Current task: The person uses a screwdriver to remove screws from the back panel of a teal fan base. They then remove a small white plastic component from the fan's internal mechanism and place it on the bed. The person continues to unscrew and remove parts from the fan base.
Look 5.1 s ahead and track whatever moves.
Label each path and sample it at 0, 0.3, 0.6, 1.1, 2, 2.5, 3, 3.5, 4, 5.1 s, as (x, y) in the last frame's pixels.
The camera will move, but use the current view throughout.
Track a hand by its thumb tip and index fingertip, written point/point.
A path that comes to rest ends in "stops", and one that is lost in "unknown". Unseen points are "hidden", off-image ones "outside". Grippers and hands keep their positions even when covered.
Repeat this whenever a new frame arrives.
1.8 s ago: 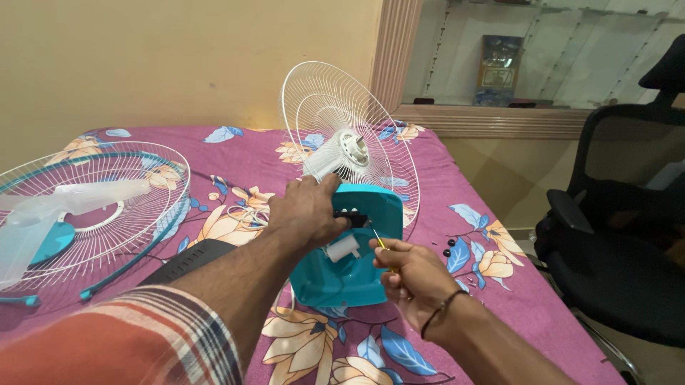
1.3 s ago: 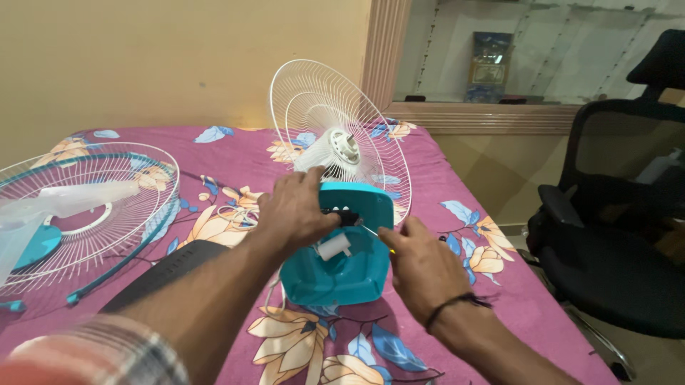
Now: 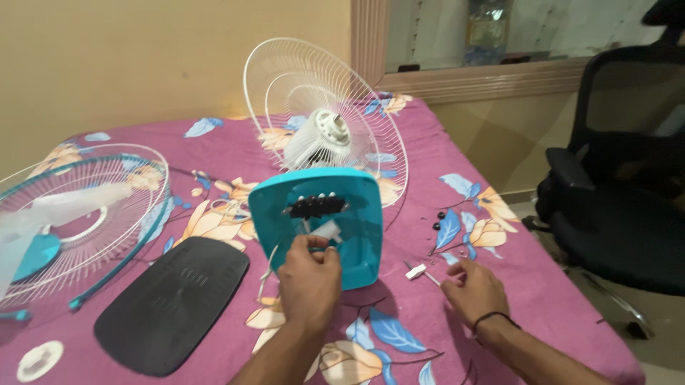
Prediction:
left hand: (331, 248)/(322, 243) (305, 201)/(296, 191) (266, 160)/(247, 133) (310, 210)/(298, 170) (303, 215)/(293, 174) (307, 213)/(293, 177) (315, 217)/(296, 181) (320, 211)/(302, 172) (321, 209)/(305, 169) (316, 210)/(300, 174)
right hand: (447, 281)/(451, 272) (377, 232)/(368, 240) (366, 210)/(349, 219) (351, 207)/(349, 210) (357, 216)/(352, 230) (349, 210)/(343, 212) (335, 207)/(343, 209) (357, 210)/(339, 219) (345, 205)/(342, 210) (350, 205)/(339, 211)

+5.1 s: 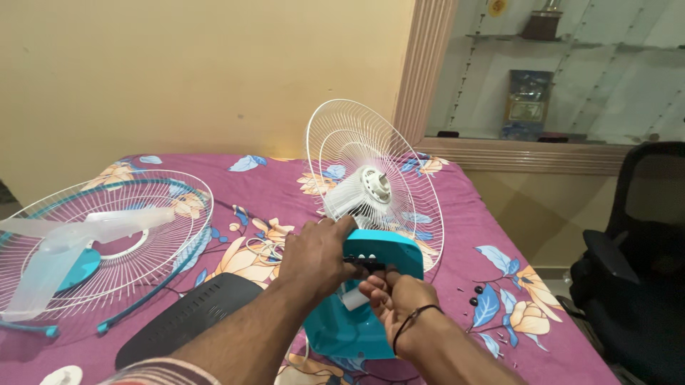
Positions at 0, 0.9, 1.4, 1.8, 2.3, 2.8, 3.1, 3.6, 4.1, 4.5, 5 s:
yellow-handled screwdriver: (490, 383) (490, 383) (490, 383) (490, 383) (490, 383) (490, 383) (490, 383) (491, 365) (489, 322) (463, 314) (392, 309)
small metal screw: hidden (413, 306) (555, 309) (563, 358) (540, 337) (512, 334) hidden hidden hidden hidden hidden
left hand: (362, 274)/(349, 235) (365, 277)/(354, 228) (417, 296)/(418, 255) (495, 360)/(490, 334) (479, 345)/(470, 323) (472, 343)/(464, 322) (470, 333)/(460, 312) (404, 299)/(401, 286) (323, 264)/(321, 250) (354, 232)/(350, 199) (355, 269)/(349, 244)
right hand: (391, 269)/(379, 274) (412, 310)/(417, 311) (556, 306)/(552, 301) (561, 359)/(566, 356) (535, 343)/(537, 345) (517, 342)/(520, 338) (544, 359)/(542, 355) (487, 378)/(497, 367) (489, 329)/(490, 324) (454, 318)/(451, 321) (386, 316)/(384, 318)

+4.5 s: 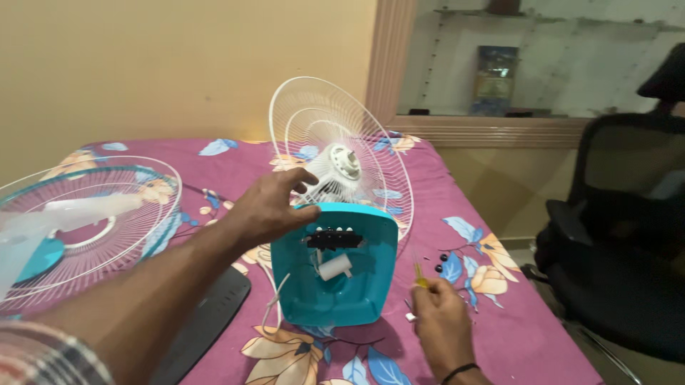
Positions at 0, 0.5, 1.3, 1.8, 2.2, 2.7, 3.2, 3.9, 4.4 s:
yellow-handled screwdriver: (423, 284) (354, 282) (299, 283) (303, 281) (307, 280) (308, 280) (302, 290) (305, 284) (301, 280)
table fan with teal base: (335, 222) (332, 227) (315, 223) (321, 228) (327, 228) stops
left hand: (316, 211)/(313, 180) (320, 247)/(315, 224) (277, 249)/(313, 211) (278, 260)/(312, 202) (287, 258)/(305, 215) (287, 258)/(304, 216) (290, 256)/(307, 217) stops
right hand: (415, 289)/(413, 292) (349, 288)/(349, 291) (303, 286)/(296, 287) (303, 288)/(299, 286) (312, 285)/(304, 276) (310, 282)/(299, 276) (306, 283)/(292, 279) (306, 274)/(297, 279) (297, 275)/(298, 279)

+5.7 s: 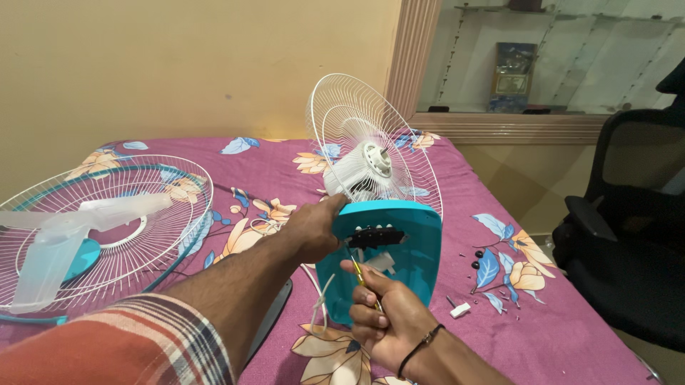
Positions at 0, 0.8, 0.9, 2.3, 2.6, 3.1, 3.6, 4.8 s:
right hand: (365, 270)/(347, 266) (367, 270)/(347, 267) (367, 269)/(347, 268) (366, 283)/(362, 256) (371, 279)/(369, 266) (370, 285)/(356, 281) (367, 282)/(351, 277) (374, 286)/(371, 266)

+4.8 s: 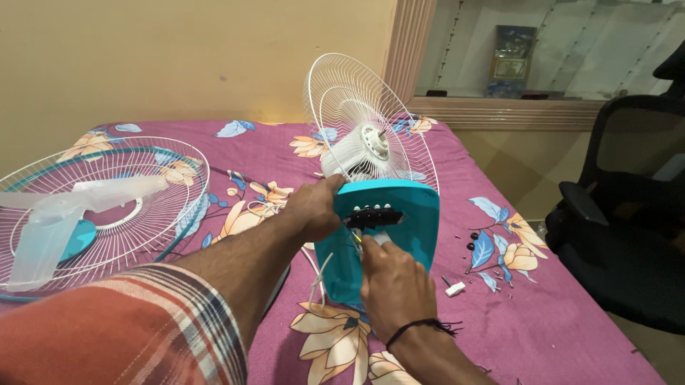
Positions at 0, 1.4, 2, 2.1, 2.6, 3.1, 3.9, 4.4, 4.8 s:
right hand: (367, 262)/(364, 243) (364, 250)/(353, 242) (348, 253)/(350, 237) (356, 269)/(351, 231) (366, 253)/(364, 241) (360, 250)/(340, 250) (358, 253)/(349, 249) (349, 247)/(346, 250) (354, 259)/(344, 256)

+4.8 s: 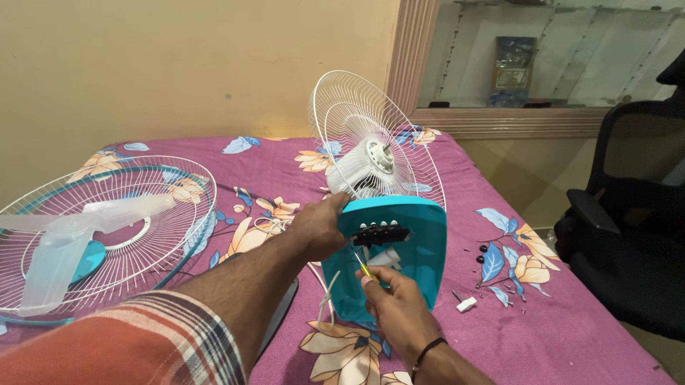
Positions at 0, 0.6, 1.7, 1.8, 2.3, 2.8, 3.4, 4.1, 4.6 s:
yellow-handled screwdriver: (368, 276) (366, 270) (367, 267) (368, 268) (382, 273) (368, 274) stops
right hand: (364, 280)/(354, 276) (362, 275)/(353, 273) (362, 274)/(355, 269) (363, 274)/(356, 269) (374, 274)/(380, 265) (366, 278)/(357, 272) (365, 275)/(353, 271) (372, 275)/(353, 278) (371, 277)/(356, 272)

